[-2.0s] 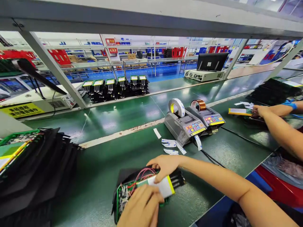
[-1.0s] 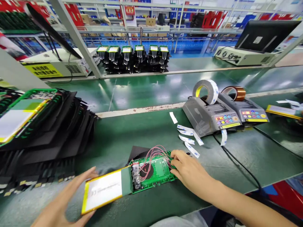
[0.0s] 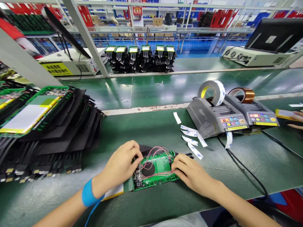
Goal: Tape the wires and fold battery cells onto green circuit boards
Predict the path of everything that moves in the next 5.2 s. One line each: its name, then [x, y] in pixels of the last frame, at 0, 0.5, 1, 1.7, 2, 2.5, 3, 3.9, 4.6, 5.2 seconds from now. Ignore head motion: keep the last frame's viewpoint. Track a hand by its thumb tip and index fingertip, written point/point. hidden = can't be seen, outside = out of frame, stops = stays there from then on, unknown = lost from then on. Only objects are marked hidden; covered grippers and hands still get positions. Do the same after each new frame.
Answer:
green circuit board in frame with wires: [155, 170] [165, 169] [159, 167] [158, 166] [161, 166] [159, 165] [157, 164] [153, 171] [153, 169] [153, 168]
strip of double-sided tape with white backing: [229, 139] [229, 139] [229, 139] [229, 139] [229, 139] [231, 139] [208, 152] [164, 176] [164, 174] [162, 168]
left hand: [141, 155]/[140, 160] [170, 163]/[168, 163] [144, 175]/[154, 173] [145, 185]/[161, 179] [154, 185]/[159, 182] unknown
right hand: [175, 168]/[173, 172] [175, 173]/[174, 174] [176, 169]/[174, 170] [180, 182]/[178, 177] [179, 183]/[176, 176] [237, 139]/[234, 140] [240, 125]/[261, 110] [162, 174]/[161, 172] [161, 177]/[160, 169] [158, 164]/[152, 147]

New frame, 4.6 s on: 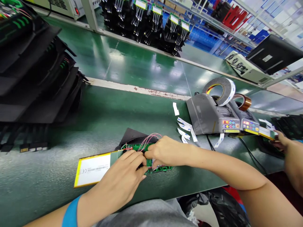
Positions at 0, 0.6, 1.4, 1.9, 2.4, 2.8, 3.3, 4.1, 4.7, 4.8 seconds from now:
strip of double-sided tape with white backing: [154, 163] [154, 157] [154, 159] [154, 162] [155, 157] stops
white tape backing paper: hidden hidden hidden hidden [161, 168] [190, 134] hidden hidden hidden hidden
left hand: [144, 172]/[148, 174] [144, 173]/[146, 176] [145, 172]/[148, 174] [145, 173]/[148, 173] [145, 172]/[149, 171] [147, 176]/[149, 173] [159, 143]/[155, 144] [142, 150]/[152, 149] [140, 147]/[154, 147] [139, 148]/[155, 147]
right hand: [152, 167]/[152, 159] [150, 153]/[147, 135] [151, 151]/[153, 153] [152, 152]/[152, 152] [169, 166]/[169, 170] [194, 139]/[192, 139] [166, 152]/[163, 142] [168, 146]/[164, 143] stops

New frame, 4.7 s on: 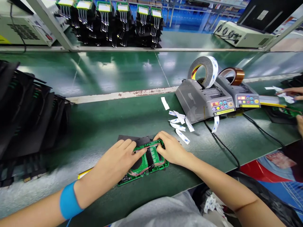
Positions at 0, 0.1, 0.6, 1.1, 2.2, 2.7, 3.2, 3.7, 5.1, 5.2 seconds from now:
green circuit board in frame with wires: [144, 163] [144, 162] [145, 162] [143, 164] [139, 165] [120, 178] [128, 174] [131, 170] stops
silver battery cell with yellow edges: [85, 173] [85, 173] [85, 173] [85, 173] [82, 190] [135, 172] [148, 168] [154, 165] stops
left hand: [129, 154]/[146, 149] [129, 154]/[146, 149] [128, 155]/[148, 148] [130, 155]/[143, 149] [79, 197]/[80, 163] [106, 173]/[116, 164] [127, 160]/[129, 162] [125, 159]/[127, 161] [131, 149]/[139, 151] [130, 150]/[139, 153]
right hand: [161, 145]/[155, 143] [161, 145]/[155, 143] [160, 144]/[153, 141] [153, 166]/[147, 149] [149, 172]/[145, 152] [130, 195]/[125, 157] [149, 187]/[152, 150] [157, 181]/[160, 150] [157, 188]/[160, 151] [157, 187]/[159, 150]

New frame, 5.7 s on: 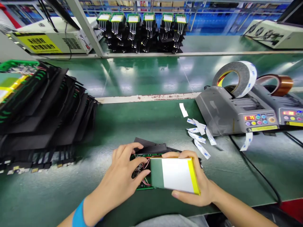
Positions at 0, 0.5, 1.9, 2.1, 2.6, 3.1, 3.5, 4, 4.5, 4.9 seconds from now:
green circuit board in frame with wires: [147, 173] [147, 173] [147, 173] [147, 173] [154, 176] stops
silver battery cell with yellow edges: [174, 175] [173, 170] [170, 171] [168, 171] [166, 170] [162, 171] [162, 171] [163, 171] [162, 171] [161, 173]
left hand: [144, 167]/[145, 164] [142, 180]/[146, 171] [139, 178]/[143, 164] [139, 179]/[143, 166] [139, 179]/[142, 167] [136, 179]/[143, 162] [145, 159]/[147, 149] [141, 162]/[151, 152] [144, 175]/[150, 153] [140, 172]/[149, 154]
right hand: [175, 197]/[181, 161] [174, 194]/[182, 158] [170, 195]/[177, 164] [173, 198]/[169, 159] [170, 186]/[163, 166] [165, 188]/[158, 168] [164, 187]/[157, 169] stops

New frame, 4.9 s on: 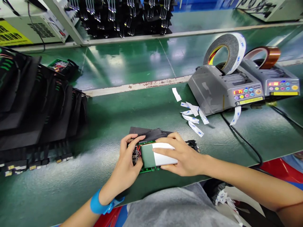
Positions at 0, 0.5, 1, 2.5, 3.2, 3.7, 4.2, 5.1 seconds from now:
silver battery cell with yellow edges: [159, 154] [157, 155] [157, 156] [157, 158] [155, 157] [159, 152] [159, 152] [153, 159]
piece of amber tape: hidden hidden hidden hidden hidden [280, 100] [283, 98] [146, 150]
left hand: [138, 156]/[145, 139] [135, 149]/[136, 133] [130, 147]/[132, 133] [137, 149]/[137, 135] [141, 161]/[144, 151] unknown
right hand: [163, 166]/[155, 151] [161, 166]/[152, 153] [160, 162]/[149, 152] [147, 144]/[146, 146] [155, 149]/[147, 145] [279, 101]/[267, 101] [275, 100]/[273, 104] [147, 154]/[147, 146]

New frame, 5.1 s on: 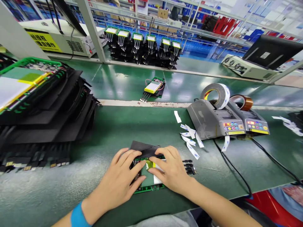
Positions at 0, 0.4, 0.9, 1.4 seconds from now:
right hand: [150, 168]/[151, 160] [150, 167]/[150, 162] [153, 169]/[156, 161] [159, 179]/[155, 170]

